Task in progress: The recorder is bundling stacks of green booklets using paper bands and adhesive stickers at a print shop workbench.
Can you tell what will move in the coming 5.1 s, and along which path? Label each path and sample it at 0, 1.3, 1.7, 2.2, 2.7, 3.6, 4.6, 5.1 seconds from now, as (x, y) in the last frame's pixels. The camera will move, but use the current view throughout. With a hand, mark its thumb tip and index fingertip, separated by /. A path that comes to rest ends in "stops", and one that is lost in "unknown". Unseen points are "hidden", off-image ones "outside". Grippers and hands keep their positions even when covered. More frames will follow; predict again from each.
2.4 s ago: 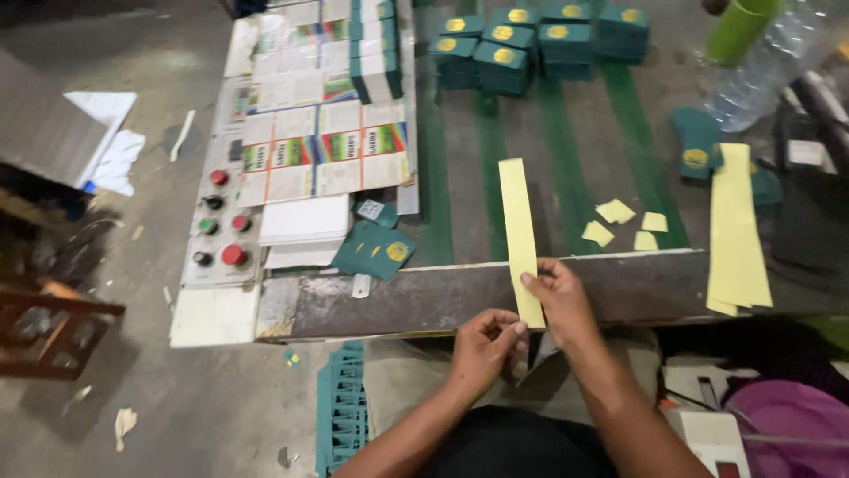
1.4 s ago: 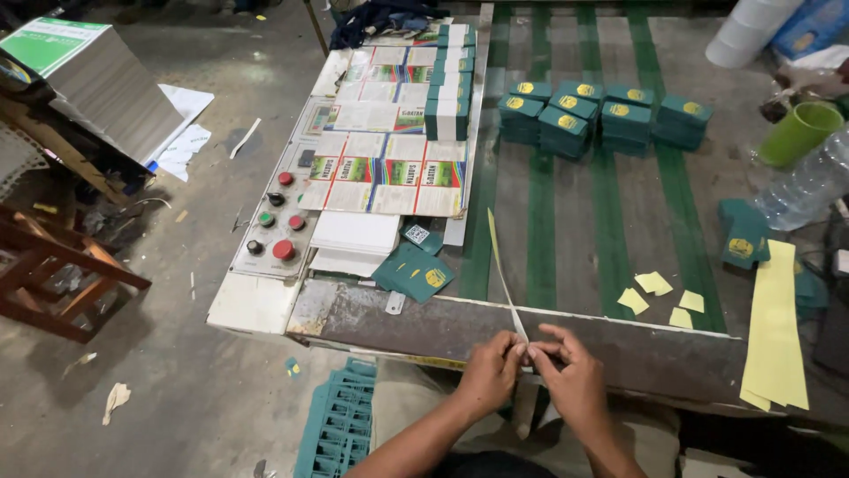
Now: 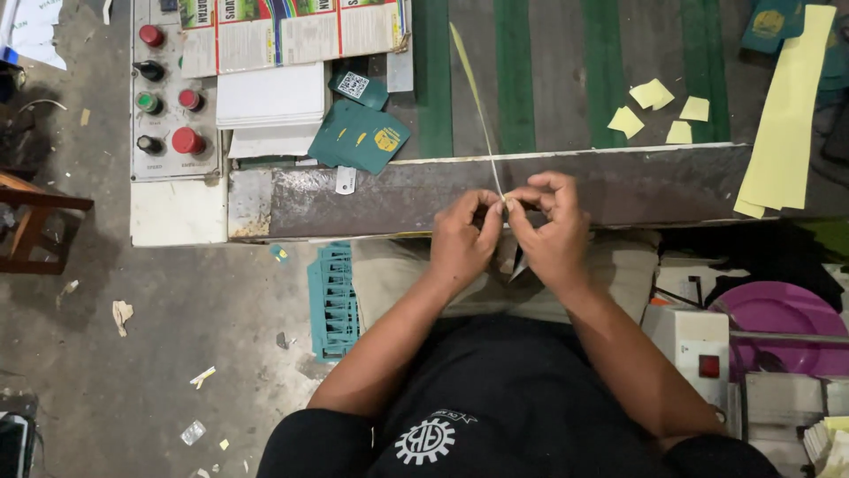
yellow and white paper band: (486, 133) (511, 105) (520, 111) (518, 105) (525, 149) stops
small yellow backing paper scrap: hidden (631, 128) (695, 112) stops
left hand: (498, 205)/(496, 202) (509, 160)/(509, 174) (521, 170)/(514, 190) (498, 154)/(475, 170) (507, 52)/(491, 70) (496, 68)/(481, 87) stops
right hand: (512, 201)/(536, 180) (656, 121)/(655, 124) (563, 154)/(557, 134) (549, 156)/(535, 140) (570, 145)/(576, 125) outside outside outside

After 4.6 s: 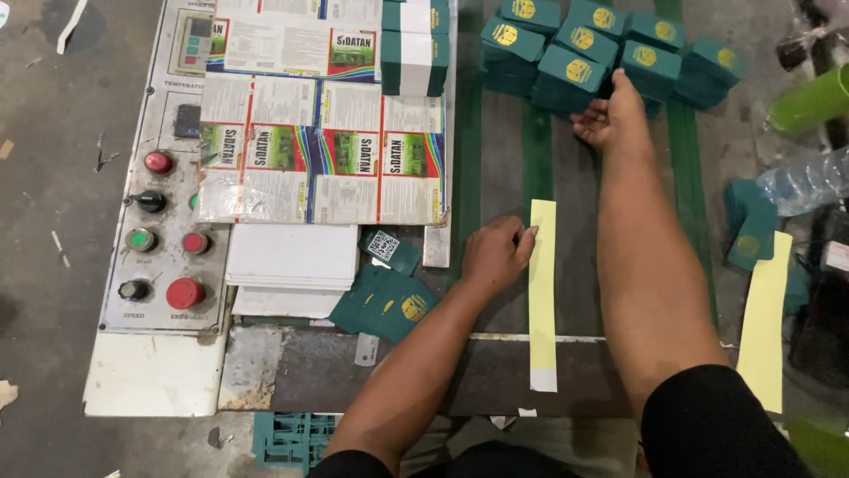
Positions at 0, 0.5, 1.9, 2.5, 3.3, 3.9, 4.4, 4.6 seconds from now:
stack of green booklets: (568, 78) (567, 77) (551, 258) (550, 250) (551, 254) (547, 243) (594, 288) (602, 325)
left hand: (535, 229)/(517, 240) (535, 229)/(517, 240) (531, 293)/(521, 219) (534, 286)/(517, 220) (541, 286)/(541, 225) (534, 275)/(515, 218) (565, 324)/(572, 252) (550, 332)/(543, 264)
right hand: (619, 68)/(589, 102) (582, 70)/(582, 79) (550, 295)/(597, 227) (543, 289)/(600, 225) (542, 285)/(583, 228) (548, 275)/(595, 223) (593, 334)/(638, 276) (611, 366)/(675, 339)

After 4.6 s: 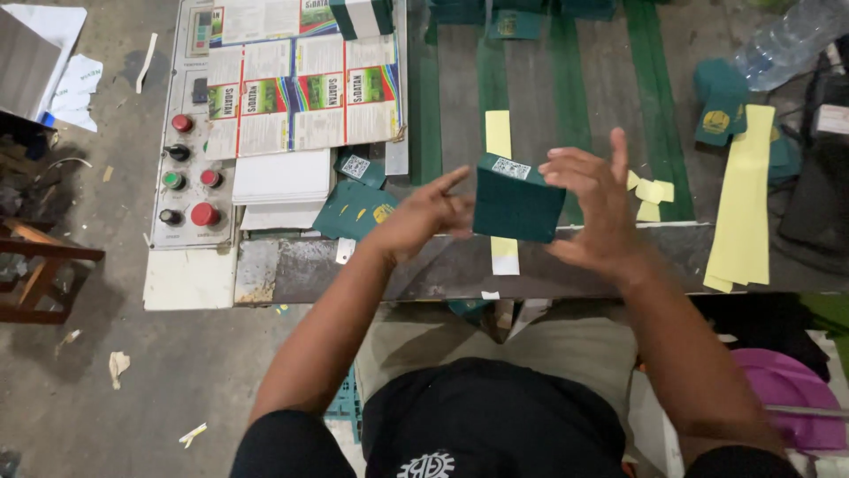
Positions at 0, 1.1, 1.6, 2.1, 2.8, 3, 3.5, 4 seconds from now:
stack of green booklets: (517, 200) (507, 178) (499, 173) (500, 167) (502, 171) (501, 169) (505, 176) (504, 183)
left hand: (463, 209)/(466, 161) (492, 212)/(467, 139) (484, 204)/(463, 149) (488, 195)/(461, 147) (490, 204)/(467, 147) (490, 201)/(465, 146) (495, 177)/(478, 179) (495, 181)/(475, 195)
right hand: (524, 233)/(549, 181) (524, 215)/(533, 147) (512, 205)/(526, 146) (510, 197)/(530, 142) (512, 206)/(531, 143) (511, 206)/(529, 143) (520, 177)/(519, 178) (517, 177)/(523, 192)

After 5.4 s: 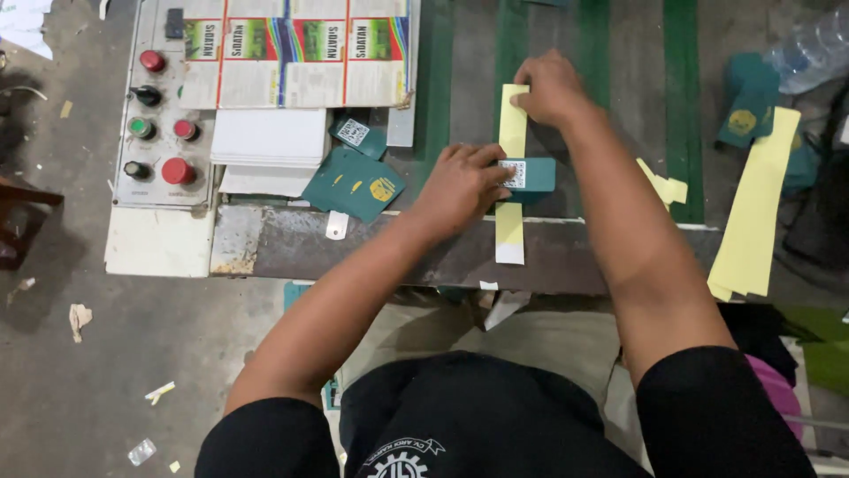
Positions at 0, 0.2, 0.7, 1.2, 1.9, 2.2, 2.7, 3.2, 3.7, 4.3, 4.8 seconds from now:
yellow and white paper band: (511, 210) (512, 149) (514, 168) (520, 175) (519, 179) (517, 182) (518, 175) (518, 178) (514, 173) (510, 172) (512, 180)
left hand: (505, 197)/(511, 174) (505, 196)/(511, 174) (507, 188)/(505, 169) (504, 188)/(497, 170) (507, 192)/(514, 174) (510, 192)/(513, 173) (508, 195)/(513, 171) (506, 195)/(514, 171) (501, 198)/(513, 171) (495, 198)/(506, 168) (504, 189)/(495, 148)
right hand: (514, 101)/(521, 80) (519, 103)/(525, 67) (530, 179)/(523, 167) (528, 195)/(521, 190) (526, 203)/(515, 196) (530, 211)/(530, 197) (524, 197)/(538, 182) (520, 262)/(516, 236) (519, 188)/(523, 156) (515, 176)/(528, 170) (507, 154)/(525, 109)

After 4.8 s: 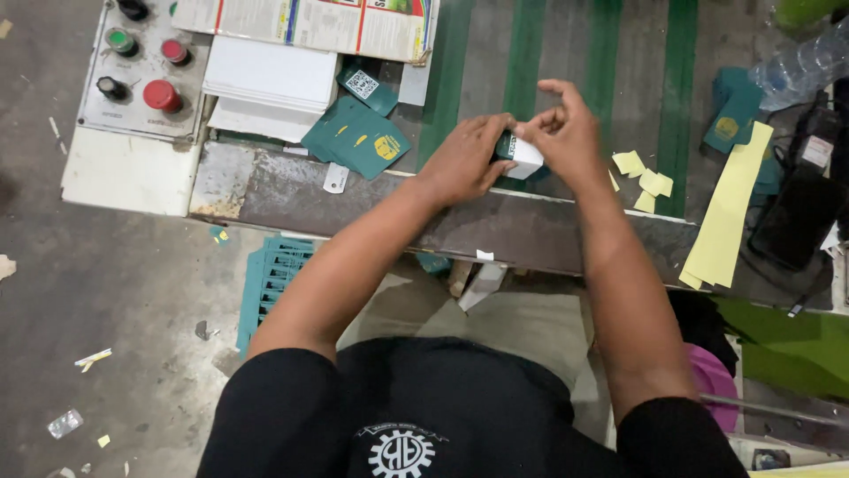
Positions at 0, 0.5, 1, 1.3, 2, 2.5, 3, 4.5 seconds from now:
yellow and white paper band: (524, 155) (528, 149) (548, 130) (528, 136) (526, 135) (422, 93) outside outside
stack of green booklets: (523, 154) (530, 149) (548, 129) (526, 136) (524, 135) (422, 93) outside outside
left hand: (512, 164)/(511, 120) (514, 167)/(524, 135) (532, 165)/(512, 139) (489, 188)/(472, 158) (478, 180)/(463, 155) (393, 89)/(405, 89) outside outside
right hand: (516, 130)/(539, 87) (584, 106)/(580, 95) (530, 133)/(574, 108) (510, 153)/(562, 102) (510, 141)/(559, 103) (520, 32)/(507, 26) (462, 41)/(486, 9) (452, 62)/(477, 27)

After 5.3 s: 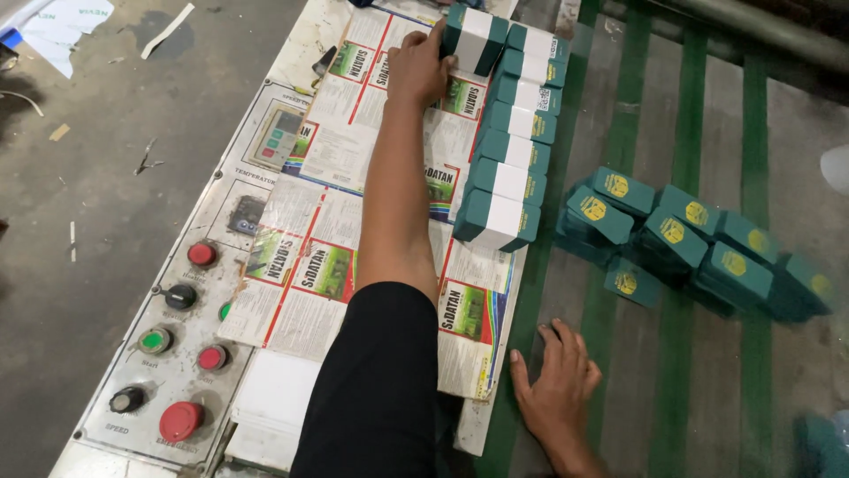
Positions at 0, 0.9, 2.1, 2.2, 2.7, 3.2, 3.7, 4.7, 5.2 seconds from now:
yellow and white paper band: (474, 39) (481, 31) (486, 28) (487, 27) (523, 17) stops
stack of green booklets: (474, 39) (481, 31) (486, 28) (487, 27) (523, 17) stops
left hand: (452, 62)/(441, 17) (462, 56)/(454, 5) (454, 47)/(460, 1) (454, 47)/(461, 1) (437, 52)/(438, 50) (497, 316)/(509, 281) outside outside outside
right hand: (515, 356)/(546, 328) (523, 354)/(552, 325) (525, 350)/(555, 320) (525, 351)/(554, 321) (521, 339)/(549, 315) (542, 306)/(563, 290) (659, 395)/(663, 391) outside outside/(566, 458)

